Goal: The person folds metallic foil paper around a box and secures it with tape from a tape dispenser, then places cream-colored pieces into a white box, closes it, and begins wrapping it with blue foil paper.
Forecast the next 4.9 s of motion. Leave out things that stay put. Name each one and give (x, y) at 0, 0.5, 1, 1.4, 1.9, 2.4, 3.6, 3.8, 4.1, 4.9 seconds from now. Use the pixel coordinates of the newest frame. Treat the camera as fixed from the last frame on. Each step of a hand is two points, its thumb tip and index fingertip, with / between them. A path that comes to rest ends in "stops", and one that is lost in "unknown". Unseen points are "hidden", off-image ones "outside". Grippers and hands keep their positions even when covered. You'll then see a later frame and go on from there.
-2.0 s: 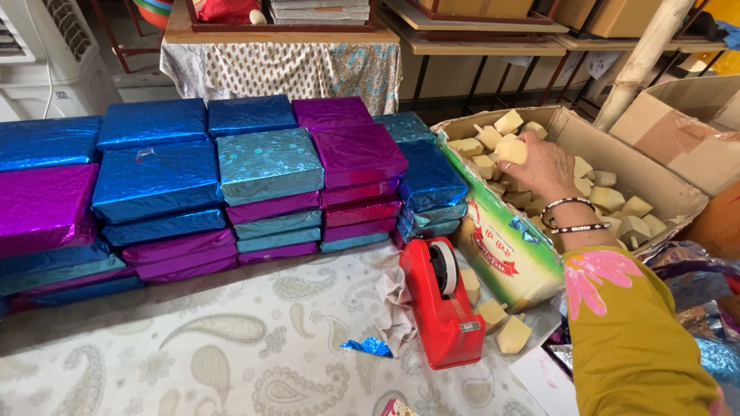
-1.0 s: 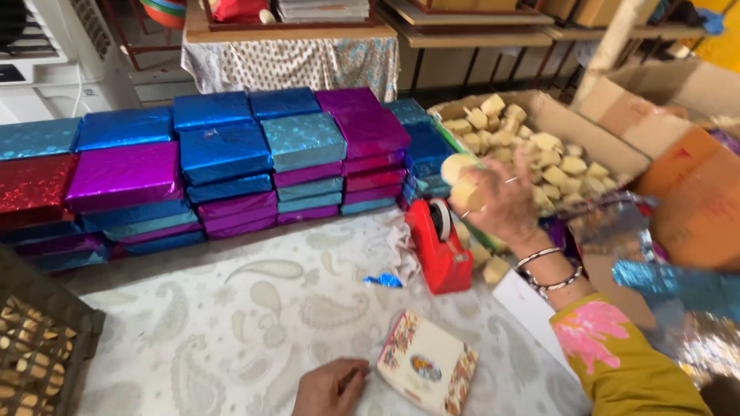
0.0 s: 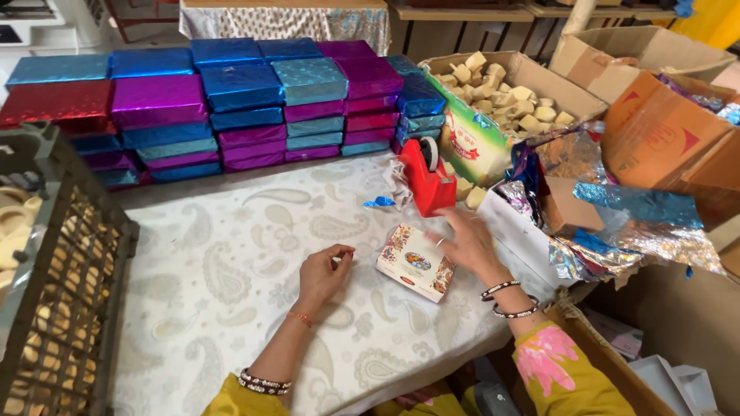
cream floral box lid: (417, 260) (368, 259) (391, 269) (391, 265) (391, 271) (394, 273) (406, 279) (399, 266) (381, 250) (385, 242)
white box base: (407, 285) (381, 284) (400, 298) (397, 293) (382, 295) (375, 289) (406, 311) (402, 304) (396, 292) (380, 260)
cream wooden spinning top: (514, 227) (515, 278) stops
cream wooden spinning top: (528, 252) (533, 306) stops
left hand: (350, 254)/(352, 250) (344, 239)/(336, 223) (381, 272)/(364, 233) (385, 278)/(361, 232) (382, 272)/(362, 234) (351, 247)/(362, 233) (401, 304)/(377, 232) (393, 280)/(358, 224) (374, 255)/(339, 223) (382, 264)/(347, 222)
right hand: (427, 239)/(437, 213) (361, 277)/(351, 239) (393, 288)/(381, 255) (394, 283)/(385, 249) (396, 265)/(403, 245) (411, 246)/(409, 242) (414, 245)/(407, 249) (417, 243)/(409, 244) (398, 264)/(396, 241) (397, 264)/(405, 240)

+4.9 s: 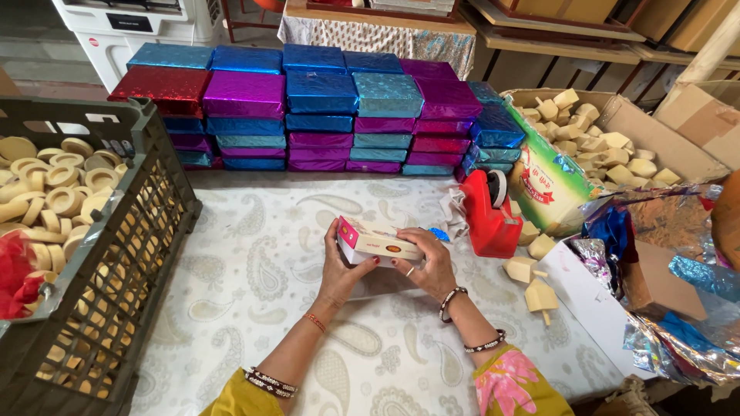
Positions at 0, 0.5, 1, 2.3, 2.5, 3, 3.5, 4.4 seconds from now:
cream floral box lid: (379, 238) (377, 238) (425, 205) (424, 210) stops
white box base: (372, 260) (370, 260) (391, 253) (376, 264) (377, 266) (387, 268) (390, 273) (387, 283)
cream wooden spinning top: (520, 269) (520, 269) (520, 269) (520, 269) (520, 269) (511, 267) (517, 267) (378, 263)
cream wooden spinning top: (540, 297) (540, 297) (540, 297) (540, 297) (540, 297) hidden hidden (399, 267)
left hand: (377, 261)/(338, 218) (382, 266)/(338, 217) (391, 283)/(359, 222) (350, 253)/(344, 235) (350, 255)/(345, 236) (355, 264)/(356, 240) (359, 266)/(361, 242) (363, 254)/(366, 246)
right hand: (392, 261)/(400, 235) (390, 260)/(397, 235) (445, 221)/(447, 214) (449, 222)/(458, 213) (457, 221)/(465, 213) (498, 261)/(509, 252) (516, 282)/(524, 258) (391, 261)/(390, 247)

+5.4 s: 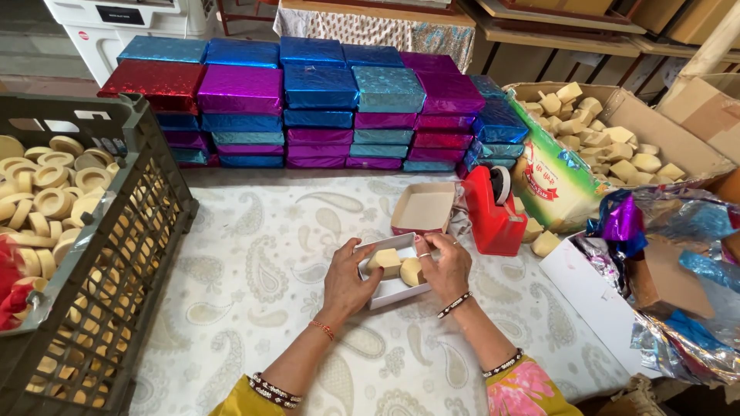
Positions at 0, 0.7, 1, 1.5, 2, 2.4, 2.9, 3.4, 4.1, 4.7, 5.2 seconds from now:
cream wooden spinning top: (412, 272) (410, 272) (412, 272) (409, 269) (408, 267) stops
left hand: (380, 271)/(373, 247) (388, 277)/(373, 261) (382, 274)/(365, 258) (380, 274)/(365, 256) (380, 273)/(365, 254) (379, 272)/(366, 254) (378, 269)/(365, 256) (379, 264)/(363, 250) (372, 254)/(362, 246) stops
right hand: (418, 241)/(424, 244) (408, 249)/(415, 247) (406, 265)/(411, 251) (404, 265)/(408, 251) (405, 279)/(404, 256) (399, 265)/(408, 248) (408, 270)/(411, 253) (464, 223)/(468, 222) (545, 215)/(543, 209) (552, 218)/(517, 225) (530, 226)/(532, 221)

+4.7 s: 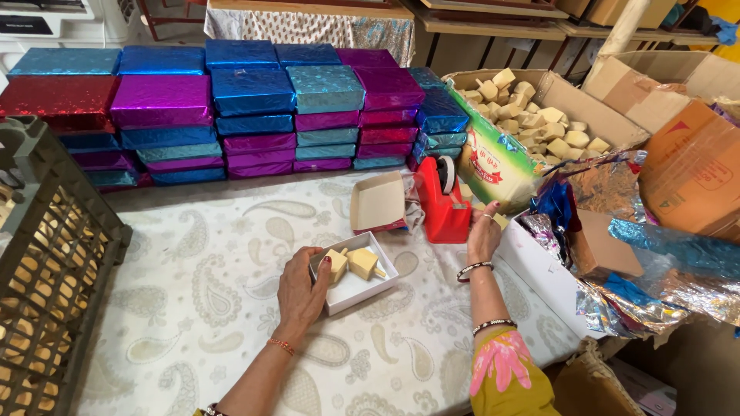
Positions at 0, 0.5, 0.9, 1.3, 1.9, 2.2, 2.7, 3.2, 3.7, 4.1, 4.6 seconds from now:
cream floral box lid: (378, 203) (378, 203) (378, 203) (378, 203) (378, 203) (378, 203) (378, 203) (378, 203) (378, 203) (378, 204) (359, 199)
white box base: (354, 274) (354, 273) (356, 277) (352, 278) (350, 276) (345, 283) (345, 281) (345, 281) (348, 277) (351, 277) (355, 291)
cream wooden spinning top: hidden (475, 213) (472, 210) (474, 216) (386, 226) (356, 269) (351, 286) stops
left hand: (327, 260)/(318, 252) (327, 260)/(319, 252) (330, 260)/(322, 251) (329, 261)/(322, 252) (323, 257)/(321, 252) (320, 256)/(323, 254) (327, 260)/(324, 254) (335, 286)/(330, 260) (334, 280)/(327, 254) (327, 265)/(320, 249) (308, 253)/(301, 238)
right hand: (497, 200)/(468, 211) (479, 211)/(481, 205) (472, 226)/(479, 196) (470, 228)/(478, 204) (395, 240)/(397, 214) (376, 281)/(356, 258) (375, 277)/(362, 271) (370, 274)/(366, 270) (384, 249)/(380, 244) (405, 234)/(398, 219) (406, 225)/(402, 218)

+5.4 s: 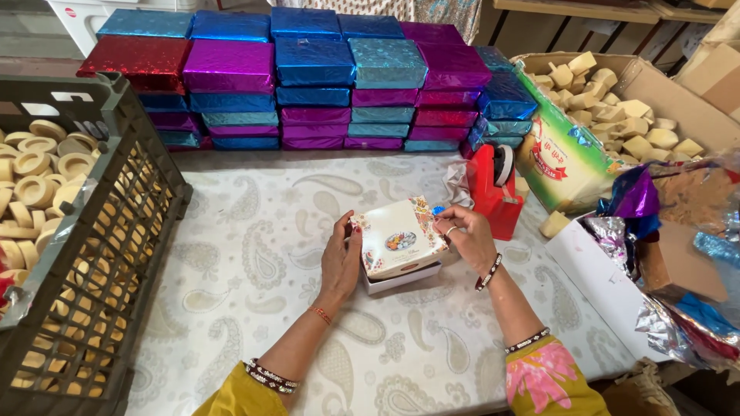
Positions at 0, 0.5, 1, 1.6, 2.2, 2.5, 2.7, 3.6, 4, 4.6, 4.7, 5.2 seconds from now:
cream floral box lid: (398, 237) (401, 240) (398, 248) (398, 249) (392, 252) (391, 252) (390, 254) (376, 234) stops
left hand: (356, 230)/(351, 213) (368, 238)/(353, 214) (370, 243)/(357, 226) (375, 247)/(362, 225) (370, 246)/(356, 222) (369, 248)/(359, 224) (367, 250)/(360, 227) (387, 264)/(390, 236) (388, 263)/(388, 235) (361, 243)/(350, 215) stops
right hand: (439, 224)/(436, 221) (437, 227)/(433, 220) (434, 233)/(430, 224) (423, 230)/(419, 215) (419, 233)/(413, 219) (417, 236)/(413, 219) (415, 237)/(413, 219) (414, 238)/(409, 221) (410, 241)/(405, 225) (415, 235)/(413, 223) (414, 235)/(413, 224) (415, 230)/(416, 219)

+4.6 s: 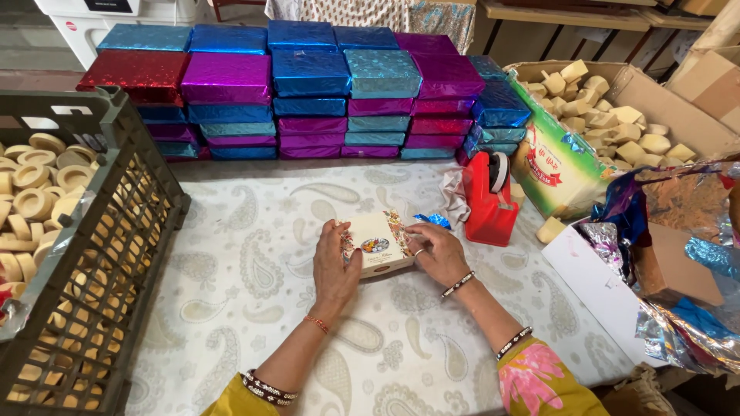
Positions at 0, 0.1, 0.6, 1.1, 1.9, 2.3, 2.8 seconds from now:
right hand: (411, 243)/(408, 231) (410, 243)/(408, 232) (410, 238)/(411, 227) (409, 238)/(412, 230) (420, 230)/(424, 235) (433, 246)/(435, 248) (730, 253)/(735, 250)

